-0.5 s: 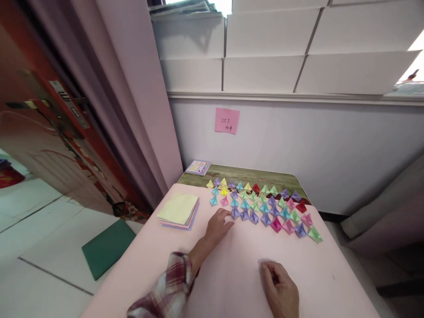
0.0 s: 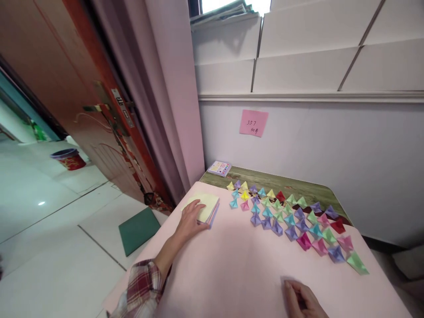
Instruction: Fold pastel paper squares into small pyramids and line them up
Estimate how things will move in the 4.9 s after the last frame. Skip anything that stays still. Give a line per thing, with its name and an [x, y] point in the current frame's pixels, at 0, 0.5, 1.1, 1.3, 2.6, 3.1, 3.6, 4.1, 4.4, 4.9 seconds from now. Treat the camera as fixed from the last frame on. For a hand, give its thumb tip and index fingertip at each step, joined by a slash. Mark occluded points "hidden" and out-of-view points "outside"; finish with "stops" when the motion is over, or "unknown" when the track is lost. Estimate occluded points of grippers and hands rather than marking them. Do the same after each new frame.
pale yellow paper square: [204, 205] [204, 206] [204, 204] [204, 202] [260, 259] [259, 259] [256, 258] [263, 245] [256, 249] [272, 257]
left hand: [208, 225]/[206, 208] [204, 224]/[204, 213] [203, 221]/[204, 215] [203, 217]/[201, 217] [242, 267]/[246, 268] [245, 263]/[251, 249] [249, 275]/[258, 275] [253, 250]/[253, 251] [253, 252]/[249, 257] [264, 255]/[261, 258]

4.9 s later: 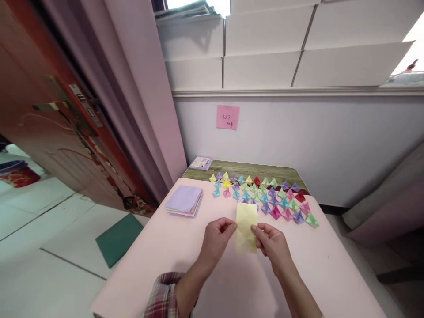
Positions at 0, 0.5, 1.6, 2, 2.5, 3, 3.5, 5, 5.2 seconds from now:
pale yellow paper square: [246, 227] [243, 234] [245, 222] [243, 224] [247, 239] [246, 229] [246, 229] [250, 246] [250, 246]
left hand: [238, 225]/[237, 229] [241, 226]/[242, 229] [251, 232]/[248, 228] [249, 233]/[247, 227] [251, 248]/[252, 246] [238, 226]/[242, 223] [245, 232]/[246, 229] [248, 247]/[251, 240] [247, 245]/[250, 238]
right hand: [252, 225]/[251, 231] [253, 225]/[251, 226] [257, 232]/[259, 232] [253, 236]/[252, 243] [257, 227]/[251, 227] [260, 233]/[259, 231] [256, 241]/[260, 242] [257, 236]/[250, 241] [255, 242]/[251, 241]

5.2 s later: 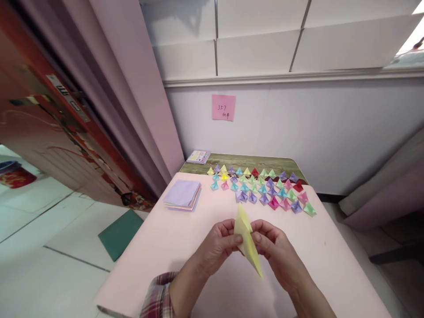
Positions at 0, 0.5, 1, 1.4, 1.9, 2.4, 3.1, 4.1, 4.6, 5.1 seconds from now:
pale yellow paper square: [247, 238] [248, 236] [247, 218] [240, 225] [237, 224] [237, 230] [244, 228] [247, 245] [236, 248] [235, 252]
left hand: [244, 238]/[247, 230] [247, 237]/[245, 234] [249, 223]/[247, 217] [237, 219]/[245, 231] [242, 225]/[242, 229] [239, 230]/[238, 226] [237, 224]/[240, 218] [242, 231]/[241, 239] [230, 235]/[230, 238] [222, 252]/[231, 249]
right hand: [252, 234]/[248, 233] [250, 235]/[245, 230] [253, 228]/[249, 224] [250, 228]/[245, 225] [248, 230]/[243, 226] [249, 230]/[245, 225] [256, 229]/[255, 221] [249, 228]/[249, 234] [249, 260]/[245, 247] [246, 256]/[243, 252]

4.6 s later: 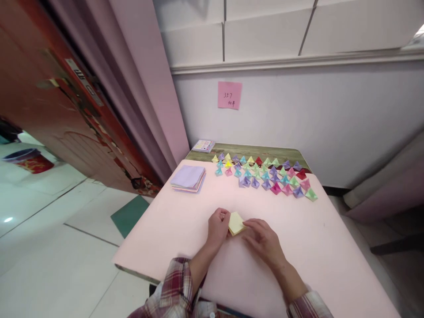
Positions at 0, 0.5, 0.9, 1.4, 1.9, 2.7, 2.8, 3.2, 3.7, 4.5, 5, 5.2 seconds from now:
pale yellow paper square: [236, 223] [235, 227] [237, 229] [235, 228] [235, 230] [235, 232] [235, 231] [235, 228] [240, 211] [238, 221] [236, 231] [236, 232]
left hand: [231, 213]/[231, 216] [223, 227]/[231, 225] [233, 229]/[232, 228] [229, 222]/[229, 219] [231, 224]/[237, 222] [233, 225]/[239, 223] [233, 223]/[237, 226] [233, 223]/[237, 214] [237, 211]/[235, 210] [238, 223]/[235, 223] [229, 229]/[234, 230] [228, 237]/[233, 236]
right hand: [247, 234]/[245, 223] [245, 232]/[242, 228] [244, 227]/[243, 230] [243, 224]/[246, 225] [241, 224]/[238, 224] [243, 228]/[237, 225] [243, 226]/[240, 224] [240, 226]/[245, 224] [249, 215]/[247, 215] [243, 225]/[243, 225] [247, 234]/[238, 232] [245, 238]/[239, 234]

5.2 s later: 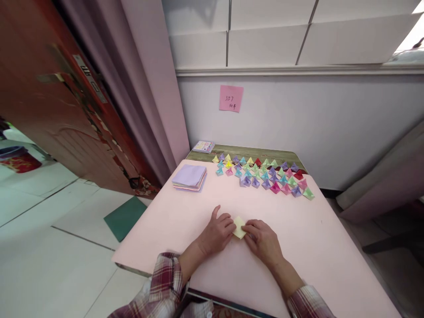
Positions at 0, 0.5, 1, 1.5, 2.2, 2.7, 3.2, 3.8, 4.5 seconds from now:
pale yellow paper square: [239, 227] [238, 223] [237, 222] [235, 222] [235, 222] [242, 212] [249, 214] [249, 219] [251, 210]
left hand: [232, 232]/[237, 231] [230, 223]/[229, 226] [232, 223]/[233, 223] [232, 238]/[241, 226] [231, 241]/[241, 231] [245, 215]/[241, 221] [252, 216]/[247, 223] [248, 208]/[244, 215] [250, 212]/[247, 210]
right hand: [248, 233]/[242, 229] [246, 223]/[249, 231] [245, 224]/[241, 221] [244, 223]/[236, 218] [239, 222]/[241, 219] [246, 212]/[248, 214] [253, 209]/[252, 214] [251, 211]/[251, 217] [256, 206]/[256, 210]

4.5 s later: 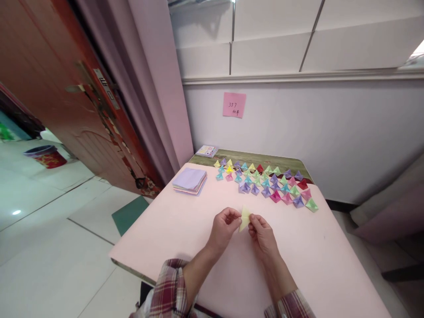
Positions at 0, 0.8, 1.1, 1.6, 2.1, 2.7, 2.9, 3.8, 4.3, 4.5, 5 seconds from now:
pale yellow paper square: [244, 219] [243, 218] [242, 217] [241, 222] [239, 228] [236, 224] [236, 221] [233, 228] [239, 226] [239, 223] [238, 222]
left hand: [243, 221]/[240, 218] [246, 222]/[241, 224] [241, 217]/[240, 222] [240, 222]/[240, 227] [238, 225]/[235, 229] [238, 223]/[232, 216] [243, 225]/[240, 226] [235, 218]/[232, 221] [239, 221]/[239, 218] [241, 228]/[240, 224] [239, 228]/[236, 221]
right hand: [251, 216]/[251, 219] [249, 217]/[249, 221] [249, 217]/[247, 221] [245, 222]/[240, 222] [244, 223]/[244, 231] [241, 222]/[243, 219] [242, 222]/[244, 218] [237, 229]/[238, 231] [243, 222]/[243, 219] [244, 220]/[243, 219] [243, 227]/[243, 221]

